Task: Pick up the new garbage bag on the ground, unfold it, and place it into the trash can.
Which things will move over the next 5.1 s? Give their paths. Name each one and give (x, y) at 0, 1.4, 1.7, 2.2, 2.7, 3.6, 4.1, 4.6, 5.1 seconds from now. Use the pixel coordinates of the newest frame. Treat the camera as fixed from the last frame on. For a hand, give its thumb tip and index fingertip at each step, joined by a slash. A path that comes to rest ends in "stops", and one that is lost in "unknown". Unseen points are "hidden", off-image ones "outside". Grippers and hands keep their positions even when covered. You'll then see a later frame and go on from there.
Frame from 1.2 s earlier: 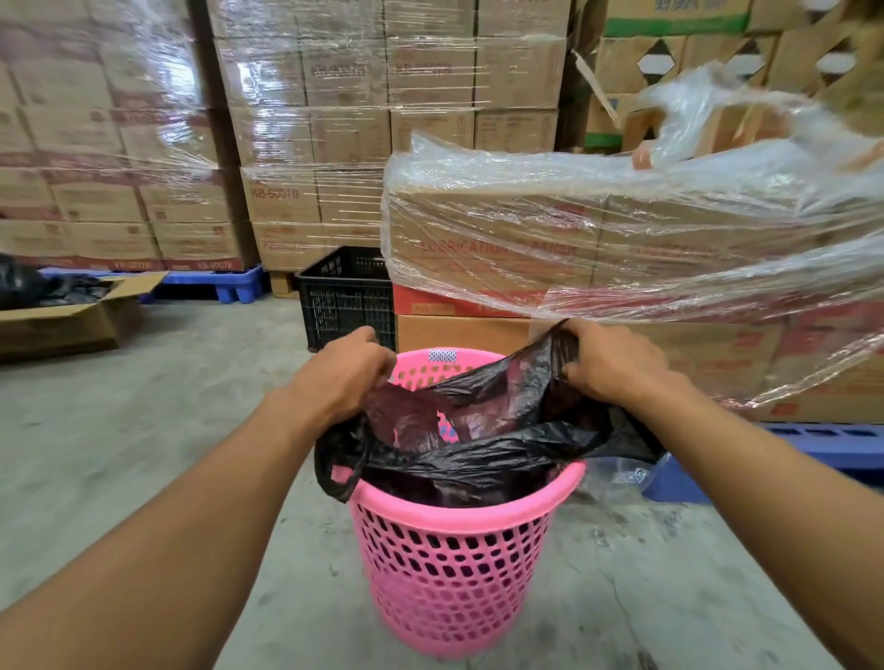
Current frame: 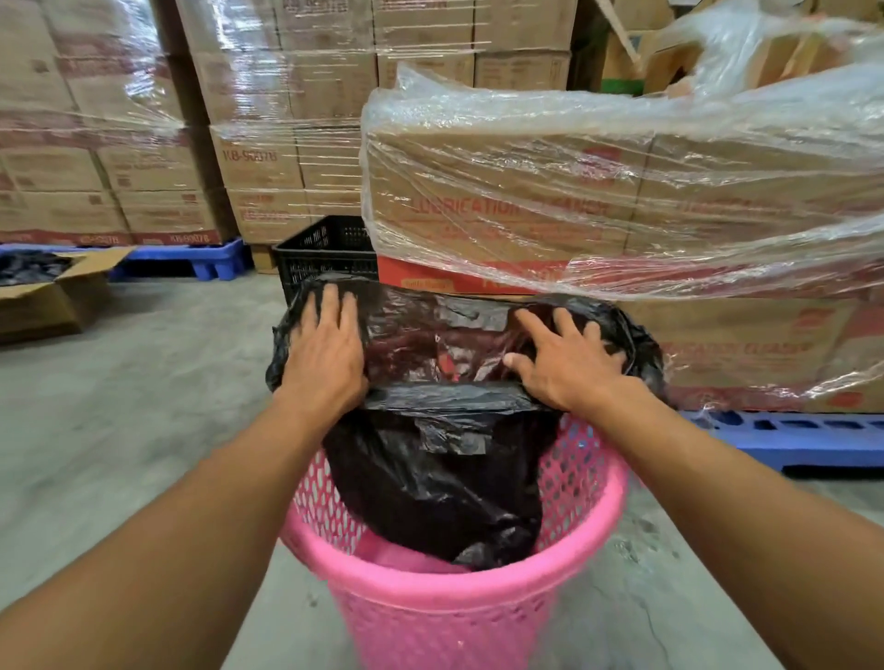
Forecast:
black plastic garbage bag: (449, 407) (402, 440) (403, 446) (412, 515) (408, 546) (407, 486) (411, 483) (416, 485) (417, 490)
left hand: (360, 374)/(343, 289) (243, 372)/(217, 381) (320, 445)/(339, 383) outside/(336, 572) outside/(334, 647) (262, 417)/(253, 439) (222, 451)/(221, 494) (266, 503)/(259, 515) (238, 371)/(243, 378)
right hand: (505, 351)/(515, 308) (589, 377)/(600, 397) (486, 437)/(502, 427) (532, 562)/(532, 460) (590, 588)/(569, 587) (544, 398)/(581, 392) (581, 397)/(593, 445) (577, 453)/(572, 467) (573, 369)/(583, 382)

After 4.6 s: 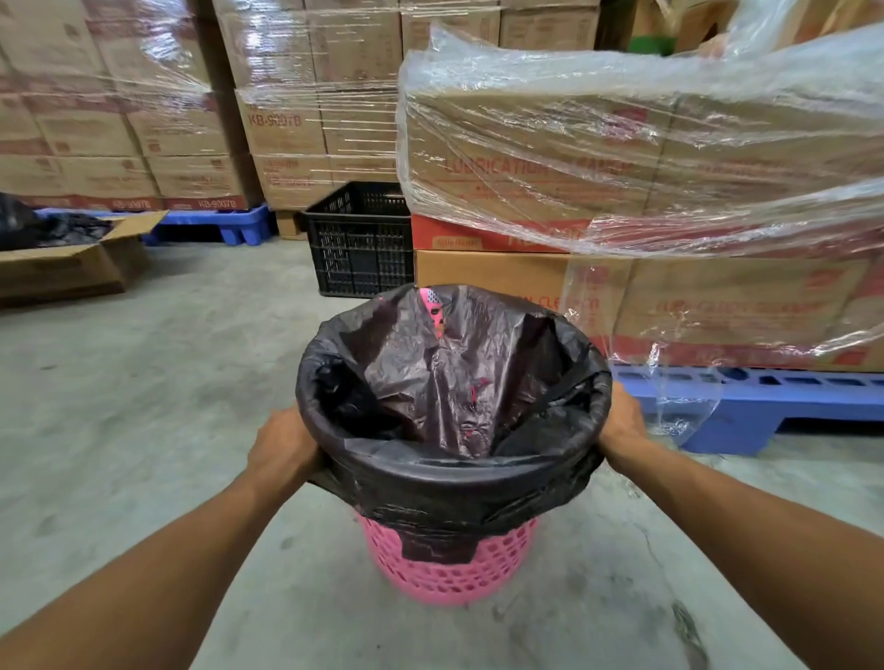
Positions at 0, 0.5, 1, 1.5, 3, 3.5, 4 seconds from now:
black plastic garbage bag: (450, 412) (452, 412) (453, 415) (449, 413) (452, 412) (478, 410) (501, 411)
left hand: (321, 425)/(316, 435) (305, 306)/(308, 313) (387, 447)/(365, 418) (405, 471)/(389, 472) (330, 336)/(318, 315) (340, 371)/(338, 381) (380, 332)/(360, 382)
right hand: (591, 392)/(585, 404) (591, 313)/(599, 325) (537, 415)/(545, 406) (533, 450)/(553, 454) (546, 345)/(553, 331) (608, 366)/(630, 374) (620, 359)/(655, 382)

